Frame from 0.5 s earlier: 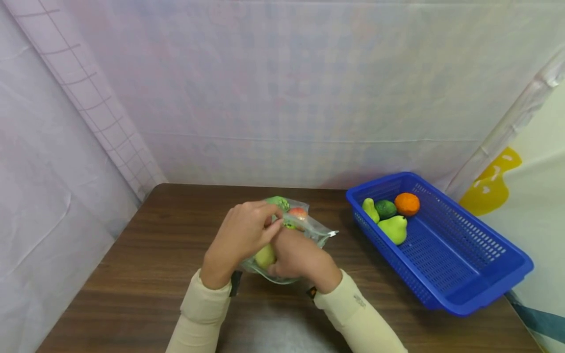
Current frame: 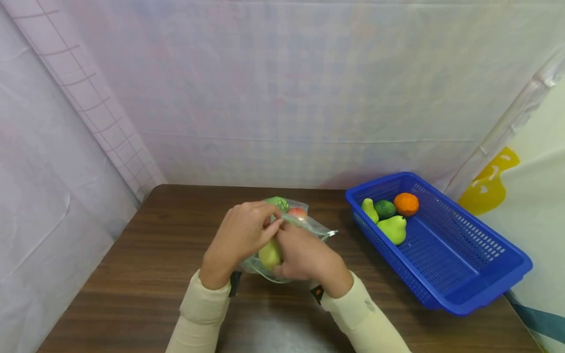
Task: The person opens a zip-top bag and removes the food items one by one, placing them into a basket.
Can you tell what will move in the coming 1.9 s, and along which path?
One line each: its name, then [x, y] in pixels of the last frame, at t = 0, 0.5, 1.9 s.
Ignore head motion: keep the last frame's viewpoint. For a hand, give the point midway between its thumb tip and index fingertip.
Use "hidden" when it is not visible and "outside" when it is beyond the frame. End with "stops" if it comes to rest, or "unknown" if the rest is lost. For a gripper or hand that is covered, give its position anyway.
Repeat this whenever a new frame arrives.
round pale yellow pear: [271, 254] [278, 255] [327, 235]
right hand: [270, 253] [273, 252] [320, 240]

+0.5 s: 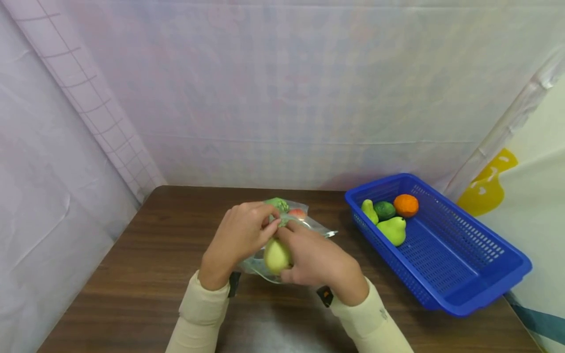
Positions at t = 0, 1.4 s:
round pale yellow pear: [278, 256] [327, 235]
right hand: [274, 253] [321, 241]

